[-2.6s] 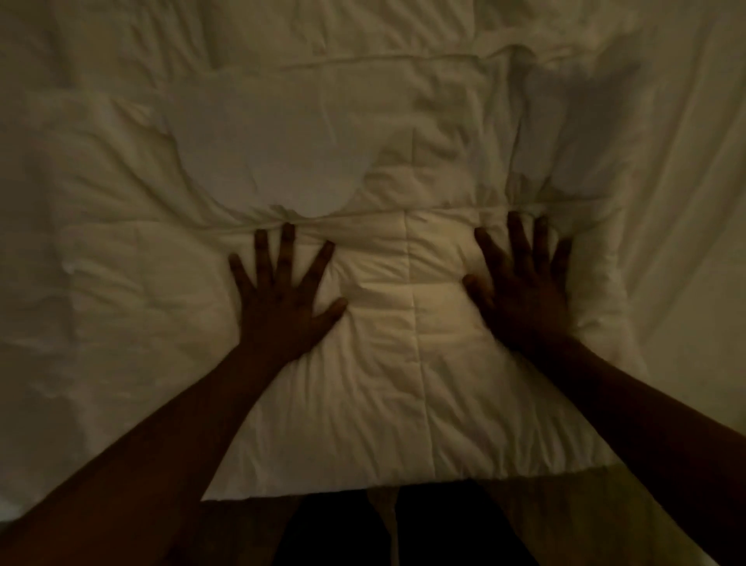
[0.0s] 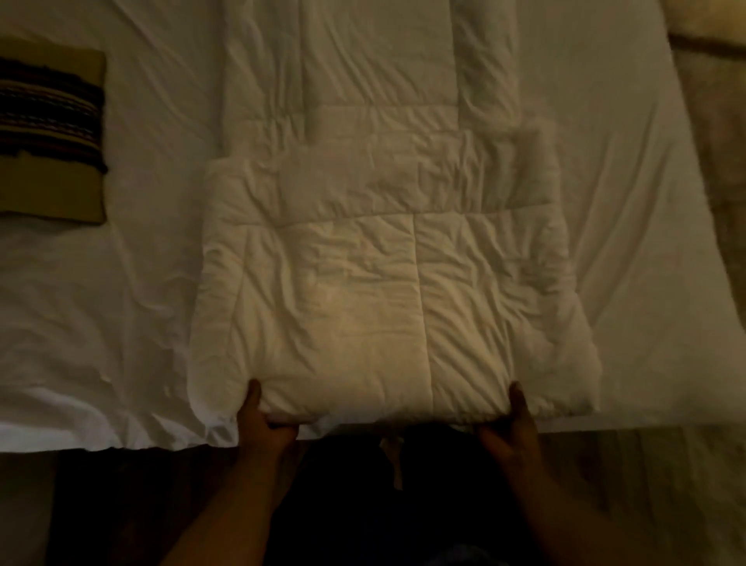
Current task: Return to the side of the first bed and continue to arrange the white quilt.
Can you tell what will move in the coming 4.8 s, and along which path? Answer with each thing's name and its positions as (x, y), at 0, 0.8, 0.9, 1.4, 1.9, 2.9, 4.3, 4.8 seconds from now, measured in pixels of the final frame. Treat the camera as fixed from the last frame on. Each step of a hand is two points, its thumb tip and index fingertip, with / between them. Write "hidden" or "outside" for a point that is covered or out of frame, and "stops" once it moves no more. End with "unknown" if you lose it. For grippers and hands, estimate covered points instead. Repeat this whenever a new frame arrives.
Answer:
white quilt: (385, 204) (370, 220) (366, 231) (376, 290) (385, 332) (389, 427) hidden hidden
left hand: (273, 378)/(277, 376) (233, 381)/(246, 377) (227, 391)/(243, 384) (236, 478)/(250, 462) (247, 542)/(255, 519) outside unknown
right hand: (492, 383)/(486, 371) (515, 406)/(512, 392) (508, 426)/(507, 409) (527, 533)/(518, 493) outside outside unknown

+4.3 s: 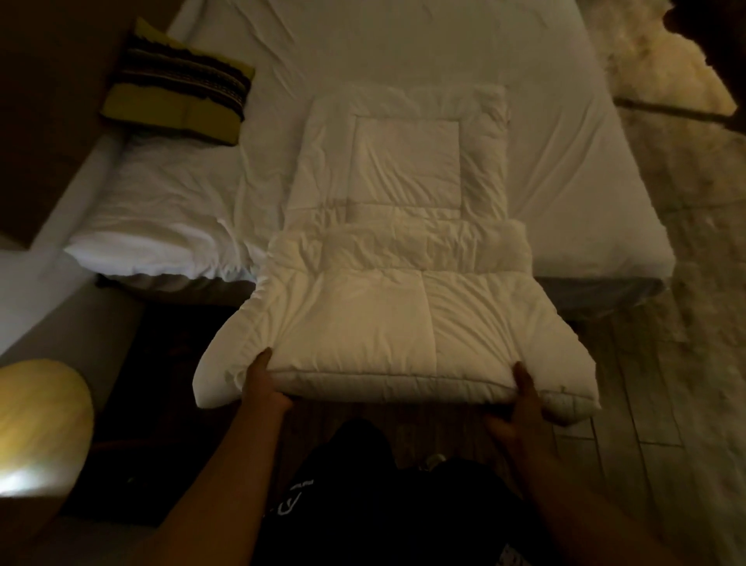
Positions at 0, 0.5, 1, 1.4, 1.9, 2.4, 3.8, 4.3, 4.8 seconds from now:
white quilt: hidden hidden (396, 178) (403, 167) (398, 138) (404, 151) stops

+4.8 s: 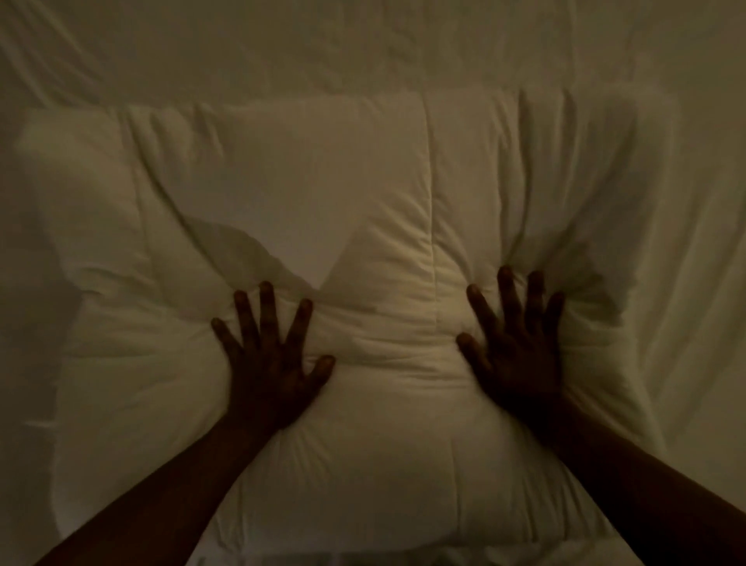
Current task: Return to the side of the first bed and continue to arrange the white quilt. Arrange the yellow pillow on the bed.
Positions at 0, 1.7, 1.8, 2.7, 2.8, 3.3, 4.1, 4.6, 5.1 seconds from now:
left hand: (329, 355)/(302, 299) (308, 427)/(286, 379) (308, 423)/(286, 377) (215, 559)/(182, 496) outside/(181, 531) outside outside outside outside

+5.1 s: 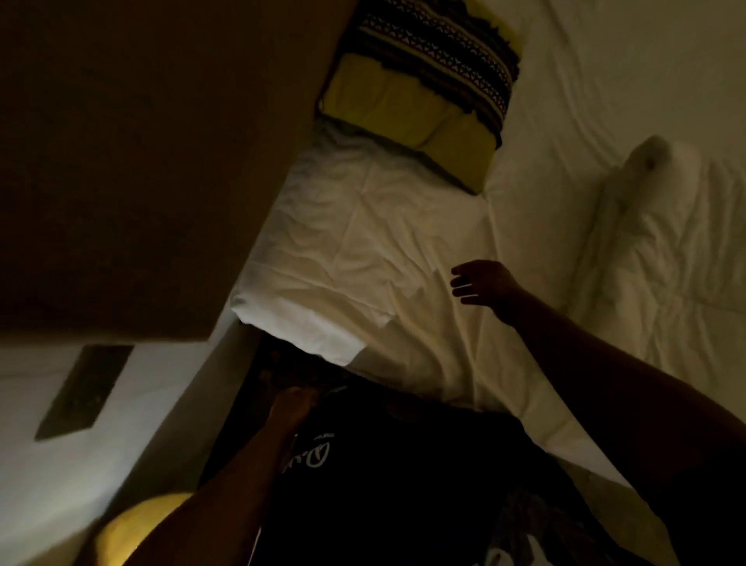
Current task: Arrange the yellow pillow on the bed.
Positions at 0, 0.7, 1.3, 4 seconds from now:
yellow pillow with black patterned band: (422, 82) (422, 82) (421, 71) (648, 79)
left hand: (315, 391)/(319, 402) (359, 217)/(357, 226) (386, 42)/(350, 24) (619, 153)/(626, 105)
right hand: (462, 272)/(454, 277) (463, 236)/(453, 244) (499, 109)/(496, 137) (690, 137)/(697, 151)

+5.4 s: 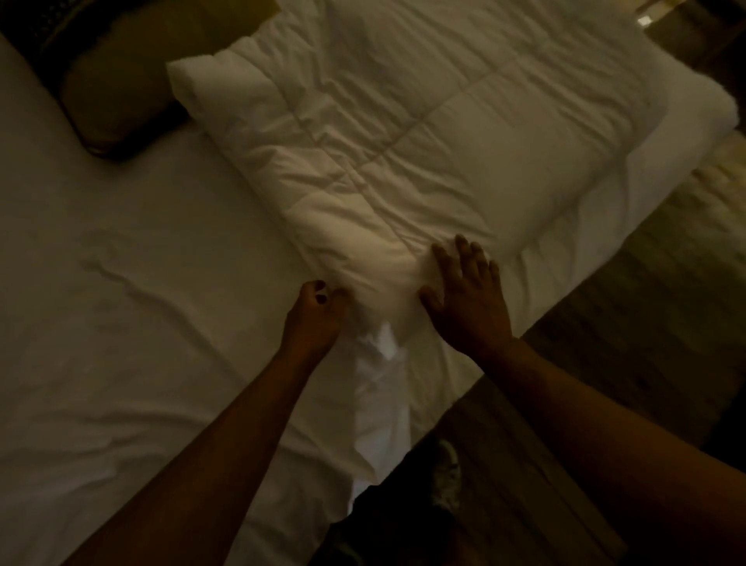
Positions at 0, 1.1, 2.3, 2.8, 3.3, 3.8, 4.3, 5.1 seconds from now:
white quilt: (425, 134) (463, 107) (444, 122) (460, 111) (480, 97) (512, 141) (416, 365) (96, 402)
left hand: (344, 286)/(324, 285) (321, 171)/(273, 228) (329, 160)/(303, 230) unknown
right hand: (427, 285)/(443, 244) (507, 54)/(515, 23) (515, 10)/(531, 46) unknown

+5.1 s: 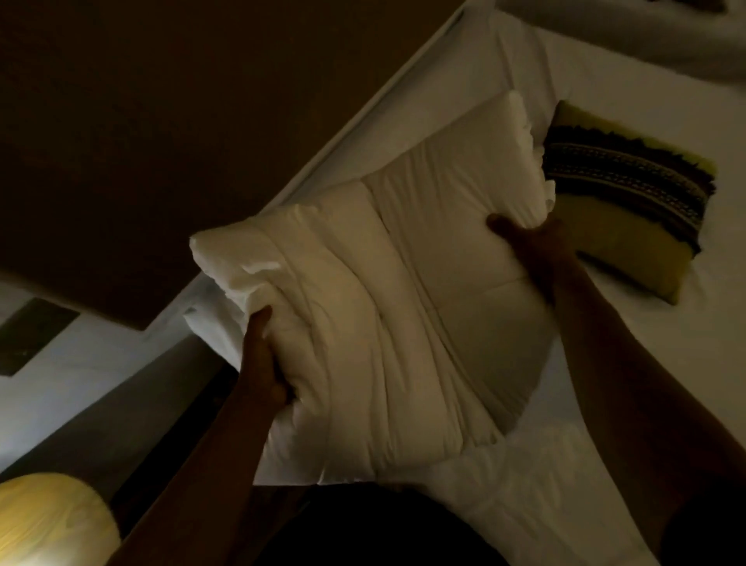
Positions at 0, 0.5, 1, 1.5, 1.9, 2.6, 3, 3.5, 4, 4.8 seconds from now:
white quilt: (390, 309) (400, 244) (418, 180) (418, 212) (420, 207) (413, 203) (405, 186) stops
left hand: (272, 303)/(289, 313) (332, 246)/(352, 257) (368, 219)/(374, 220) (299, 215)/(314, 228) (300, 211)/(308, 215) (297, 241)/(285, 233) (393, 275)/(394, 244) (423, 262)/(422, 242) (523, 263)/(526, 241) (568, 202)/(543, 196)
right hand: (492, 205)/(540, 208) (437, 113)/(480, 105) (442, 39)/(479, 15) (459, 203)/(491, 203) (449, 262)/(453, 288) (437, 275)/(466, 285) (414, 297)/(432, 279) (445, 298)/(464, 289) (565, 287)/(590, 277) (648, 250)/(685, 275)

